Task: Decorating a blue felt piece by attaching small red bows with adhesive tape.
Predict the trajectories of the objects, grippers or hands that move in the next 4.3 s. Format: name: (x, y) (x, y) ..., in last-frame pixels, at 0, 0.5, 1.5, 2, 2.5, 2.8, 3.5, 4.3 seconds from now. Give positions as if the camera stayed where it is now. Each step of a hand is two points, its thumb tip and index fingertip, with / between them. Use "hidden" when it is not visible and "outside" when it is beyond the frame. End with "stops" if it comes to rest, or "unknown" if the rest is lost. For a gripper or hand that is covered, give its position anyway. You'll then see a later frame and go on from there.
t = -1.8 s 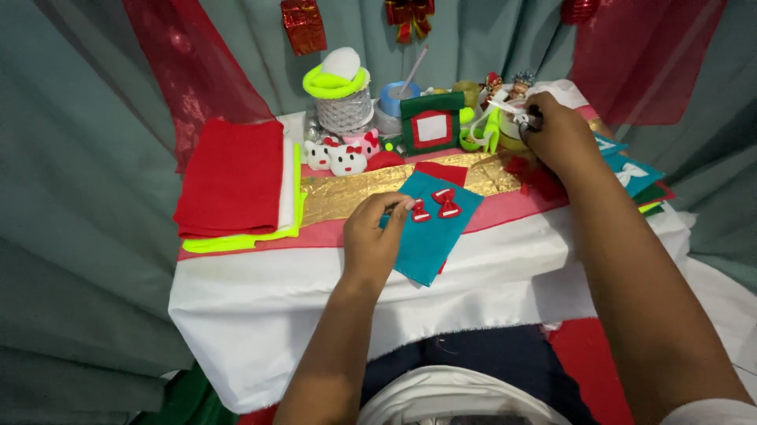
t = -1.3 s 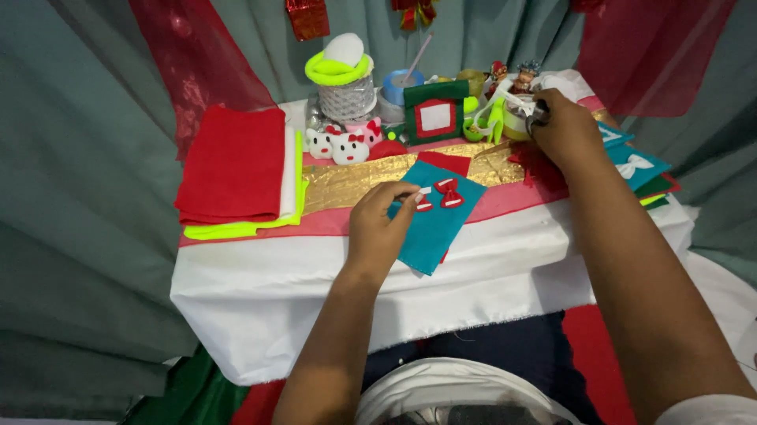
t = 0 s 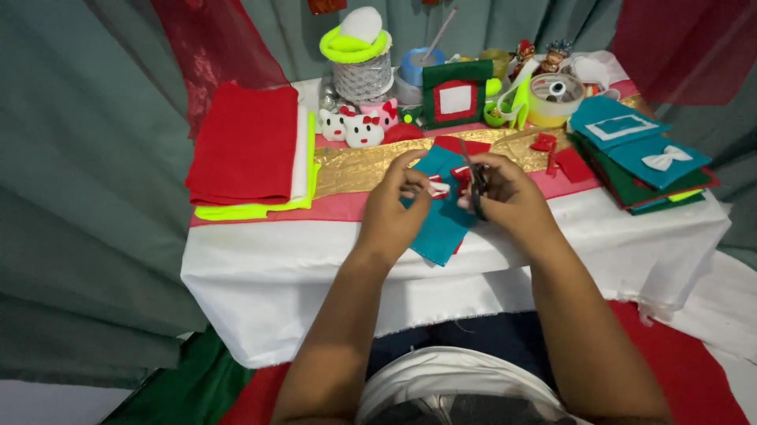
black-handled scissors: (475, 183) (466, 195) (469, 192) (452, 197) stops
small white tape strip: (439, 187) (453, 209) (429, 178) (412, 168) (419, 169) stops
left hand: (425, 191)/(424, 152) (446, 212)/(449, 162) (426, 179)/(428, 177) (406, 169)/(412, 169) (411, 171)/(417, 171) (411, 172)/(419, 172) stops
right hand: (461, 204)/(468, 157) (458, 206)/(463, 167) (464, 208)/(462, 164) (448, 219)/(444, 183) (444, 218)/(444, 182) (444, 219)/(443, 183) (451, 219)/(447, 186) (458, 219)/(452, 189)

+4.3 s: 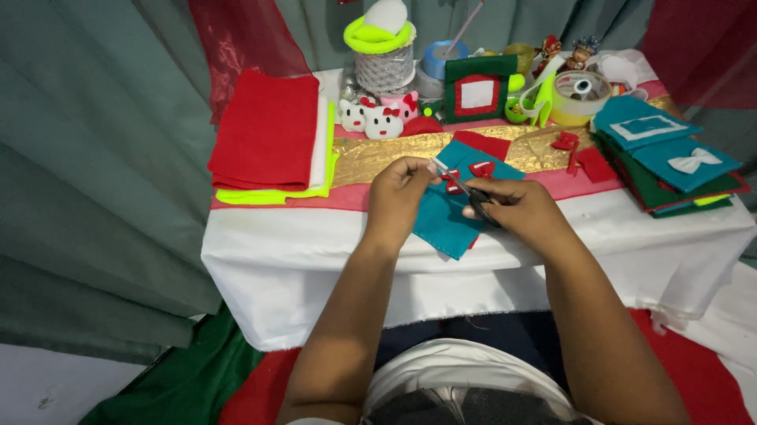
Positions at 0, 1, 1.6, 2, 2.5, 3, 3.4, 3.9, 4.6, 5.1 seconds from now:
black-handled scissors: (471, 194) (546, 163) (529, 193) stops
small red bow: (565, 141) (565, 141) (565, 141) hidden hidden hidden hidden (568, 136) (416, 181) (415, 186)
small white tape strip: (439, 164) (437, 172) (445, 173) (444, 172) (442, 171) (444, 173) (445, 175) (446, 177) (412, 162) hidden
left hand: (432, 170)/(437, 169) (432, 171)/(439, 177) (442, 178)/(447, 181) (443, 182)/(444, 175) (441, 183)/(445, 174) (443, 183)/(448, 173) (445, 188)/(447, 176) (446, 186)/(448, 173) (406, 163)/(381, 141) (426, 186)/(404, 151)
right hand: (474, 215)/(470, 184) (546, 181)/(562, 163) (571, 151)/(570, 141) (568, 152)/(569, 149) (562, 157)/(571, 151) (566, 155)/(582, 151) (550, 157)/(564, 152) (569, 129)/(567, 119) (432, 115)/(416, 102) (425, 126)/(426, 121)

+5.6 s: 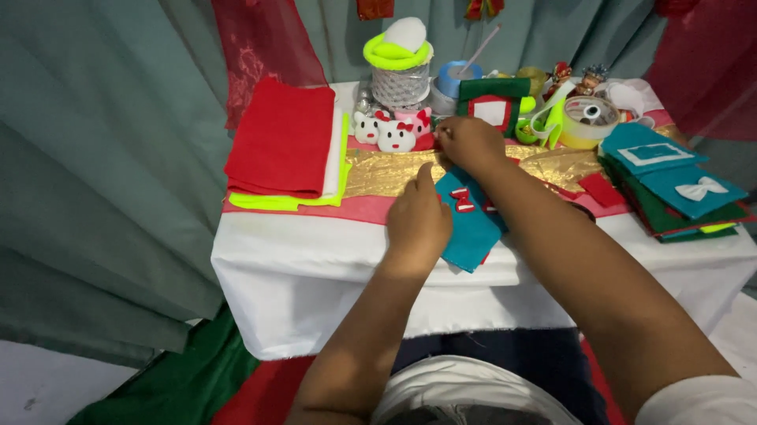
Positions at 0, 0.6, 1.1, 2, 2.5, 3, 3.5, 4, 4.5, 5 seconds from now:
small red bow: (440, 196) (446, 193) (443, 192) (467, 193) (482, 197) stops
red felt scrap: (426, 142) (494, 111) (483, 123) (463, 146) stops
small white tape strip: hidden hidden hidden hidden (509, 166) (510, 170) (503, 168) (512, 168) (485, 194) (482, 194)
small white tape strip: hidden hidden hidden (441, 163) (455, 164) (447, 163) (448, 165) (447, 166) (449, 163) (458, 164)
left hand: (442, 206)/(425, 165) (444, 202)/(440, 162) (440, 201)/(433, 164) (458, 195)/(439, 164) (466, 203)/(452, 166) (462, 196)/(444, 166) (463, 202)/(444, 166) (458, 197)/(445, 168) (468, 201)/(446, 165) (472, 205)/(452, 166)
right hand: (441, 136)/(438, 131) (508, 89)/(498, 90) (478, 106)/(477, 106) (489, 197)/(509, 156) (492, 200)/(527, 149) (497, 206)/(515, 178) (490, 203)/(514, 158) (499, 198)/(525, 153) (488, 205)/(515, 155) (484, 201)/(507, 153)

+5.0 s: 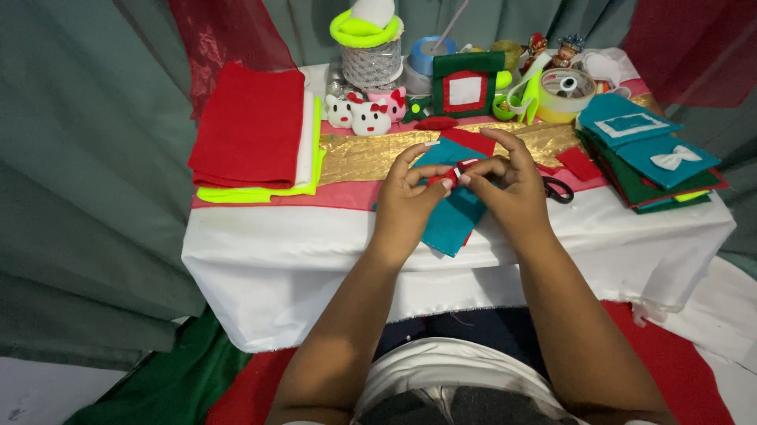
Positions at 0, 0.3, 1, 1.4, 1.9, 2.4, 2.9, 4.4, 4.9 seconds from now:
small red bow: (455, 176) (456, 176) (455, 177) (447, 182) (453, 178) (457, 178) (467, 201) stops
small white tape strip: (458, 172) (458, 175) (453, 177) (456, 176) (459, 174) (470, 188) (480, 202) stops
small white tape strip: (432, 143) (436, 145) (429, 145) (433, 145) (430, 145) (436, 148) (464, 168) (469, 173) hidden
left hand: (447, 184)/(426, 145) (450, 185)/(429, 146) (443, 181)/(425, 147) (450, 182)/(429, 146) (444, 182)/(426, 148) (448, 186)/(431, 152) (454, 202)/(460, 168) (449, 198)/(456, 172) (447, 201)/(456, 172)
right hand: (460, 180)/(481, 129) (460, 179)/(480, 131) (470, 173)/(480, 132) (448, 195)/(460, 135) (459, 185)/(475, 134) (469, 174)/(478, 140) (471, 175)/(487, 133) (475, 172)/(486, 137) (537, 144)/(521, 132)

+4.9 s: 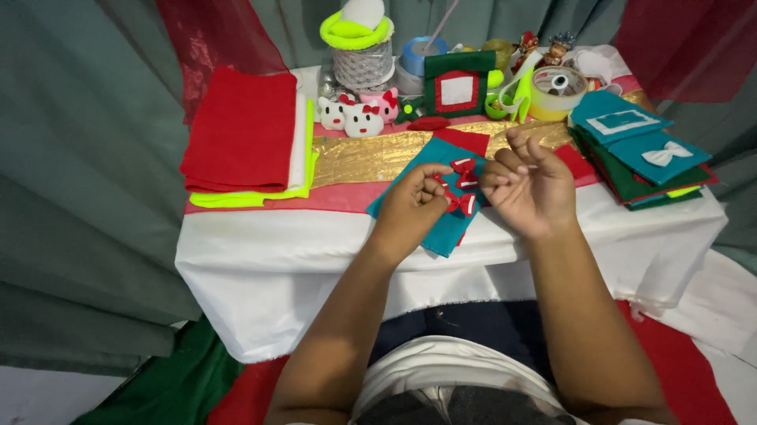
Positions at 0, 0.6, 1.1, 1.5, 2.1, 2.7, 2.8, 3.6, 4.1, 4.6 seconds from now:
right hand: (530, 142)/(514, 130) (527, 158)/(518, 130) (523, 171)/(520, 135) (519, 171)/(521, 136) (522, 168)/(532, 139) (520, 151)/(529, 135) (518, 149)/(527, 135) (462, 185)/(467, 170) (462, 180)/(467, 175) (466, 188)/(465, 175)

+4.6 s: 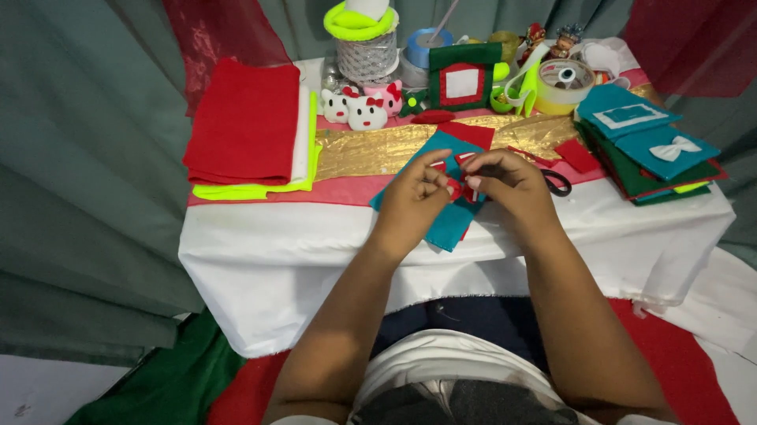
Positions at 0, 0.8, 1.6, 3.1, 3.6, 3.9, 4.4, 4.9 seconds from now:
small red bow: (460, 189) (449, 193) (453, 197) stops
small white tape strip: (465, 206) (450, 208) (449, 211) (452, 211) (449, 215) stops
left hand: (443, 191)/(447, 153) (441, 189)/(433, 145) (448, 187)/(438, 141) (452, 191)/(443, 146) stops
right hand: (470, 182)/(470, 168) (466, 186)/(473, 144) (463, 192)/(467, 144) (463, 194)/(464, 149) (463, 195)/(464, 148) (464, 192)/(465, 149) (460, 192)/(466, 145) (460, 191)/(465, 151)

